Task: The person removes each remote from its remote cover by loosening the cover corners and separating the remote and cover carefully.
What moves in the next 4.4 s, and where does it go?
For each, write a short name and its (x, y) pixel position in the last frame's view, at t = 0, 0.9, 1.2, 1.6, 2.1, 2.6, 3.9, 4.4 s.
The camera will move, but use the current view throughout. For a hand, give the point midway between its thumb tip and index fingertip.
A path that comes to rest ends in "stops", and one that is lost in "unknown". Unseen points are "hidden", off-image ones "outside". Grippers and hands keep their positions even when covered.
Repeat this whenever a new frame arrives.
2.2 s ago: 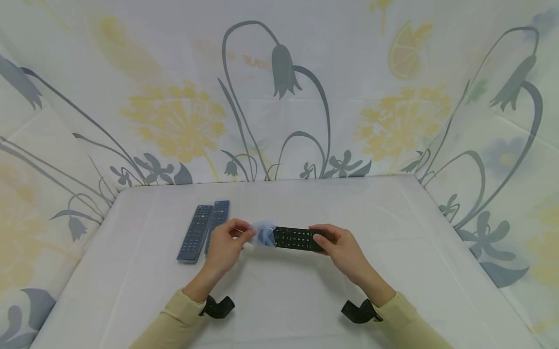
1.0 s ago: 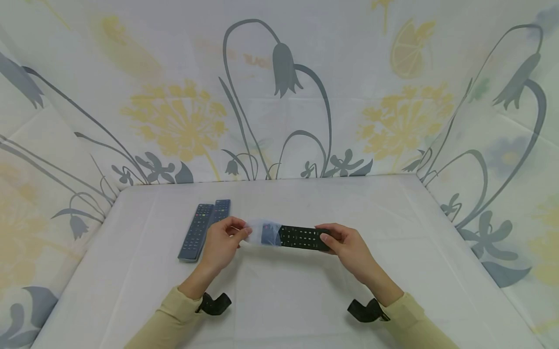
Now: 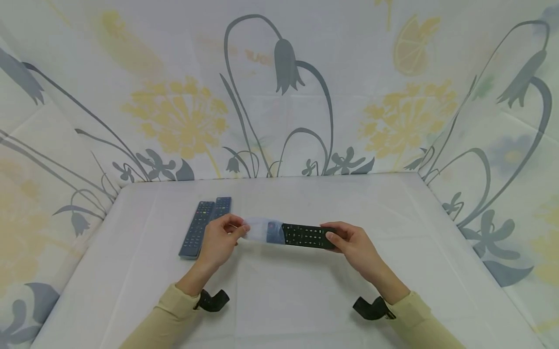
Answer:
black remote with red button: (307, 236) (309, 237) (310, 237) (311, 237) (312, 237) (315, 238) (346, 227) (353, 225)
translucent silicone remote cover: (265, 231) (264, 230) (263, 231) (263, 231) (263, 231) (262, 231) (277, 224) (301, 225)
left hand: (250, 226) (249, 226) (248, 226) (247, 226) (247, 226) (248, 225) (271, 218) (295, 217)
right hand: (325, 231) (328, 232) (329, 231) (329, 232) (331, 233) (333, 233) (366, 226) (370, 226)

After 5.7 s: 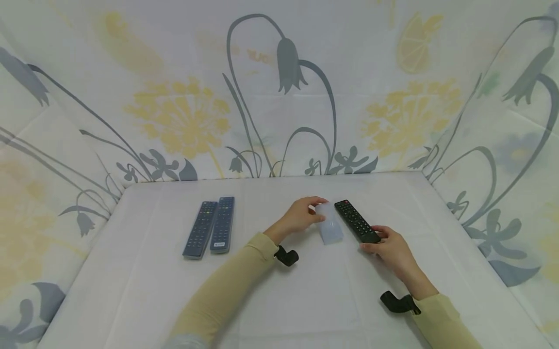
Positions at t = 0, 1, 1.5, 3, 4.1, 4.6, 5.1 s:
slim black remote: (223, 224) (223, 224) (223, 224) (223, 224) (226, 222) (232, 220) (253, 222)
translucent silicone remote cover: (223, 226) (223, 226) (223, 226) (223, 226) (226, 223) (232, 220) (253, 222)
left hand: (328, 210) (330, 209) (326, 207) (240, 200) (232, 221) (232, 221) (252, 223)
right hand: (367, 236) (361, 239) (363, 231) (347, 231) (310, 241) (306, 239) (307, 237)

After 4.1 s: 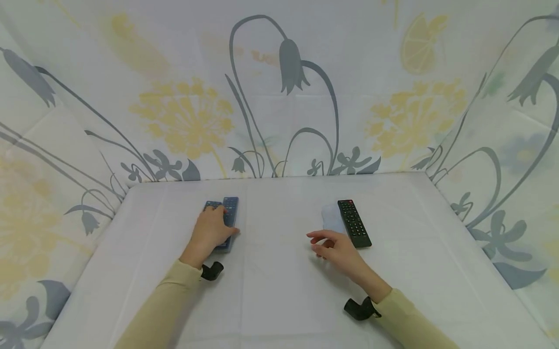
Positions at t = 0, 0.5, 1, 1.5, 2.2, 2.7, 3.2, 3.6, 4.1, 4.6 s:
slim black remote: (227, 222) (232, 221) (252, 224) (274, 232) (290, 248) (296, 242) (301, 224) (291, 216) (284, 222) (283, 230)
translucent silicone remote cover: (227, 223) (232, 221) (252, 224) (274, 232) (290, 248) (296, 242) (301, 224) (291, 216) (286, 224) (284, 234)
left hand: (235, 221) (234, 221) (254, 223) (276, 231) (293, 244) (284, 241) (279, 236) (271, 216) (268, 210) (277, 216)
right hand: (312, 242) (308, 240) (308, 237) (311, 224) (312, 215) (322, 213) (336, 206) (326, 218) (309, 237) (306, 240)

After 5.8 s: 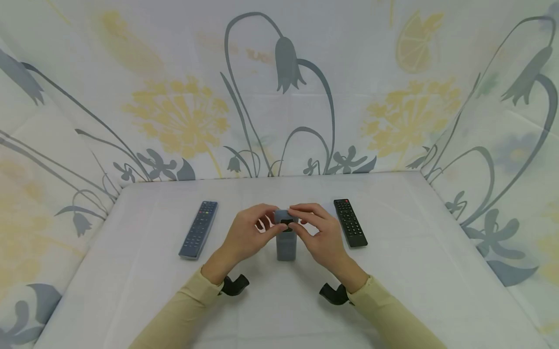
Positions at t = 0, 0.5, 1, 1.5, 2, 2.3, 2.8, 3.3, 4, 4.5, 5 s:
left hand: (286, 220) (287, 219) (285, 216) (287, 218) (285, 213) (285, 213) (284, 213) (282, 210) (282, 208) stops
right hand: (291, 218) (294, 219) (291, 217) (291, 216) (290, 214) (290, 213) (290, 210) (292, 209) (292, 208) (293, 210) (295, 206)

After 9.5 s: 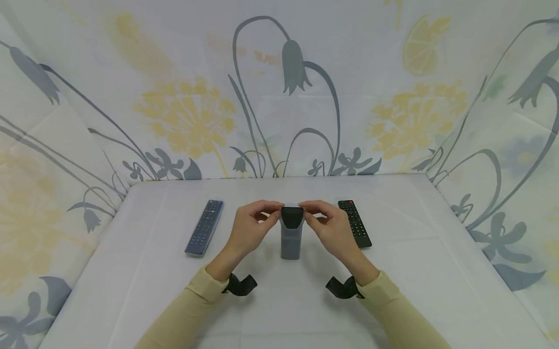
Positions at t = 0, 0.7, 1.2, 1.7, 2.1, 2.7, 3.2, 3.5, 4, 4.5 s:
left hand: (285, 209) (284, 210) (284, 209) (284, 209) (284, 210) (283, 217) (283, 217) (283, 220) (284, 222) (284, 225)
right hand: (304, 210) (303, 210) (304, 210) (304, 210) (304, 211) (304, 217) (303, 217) (303, 220) stops

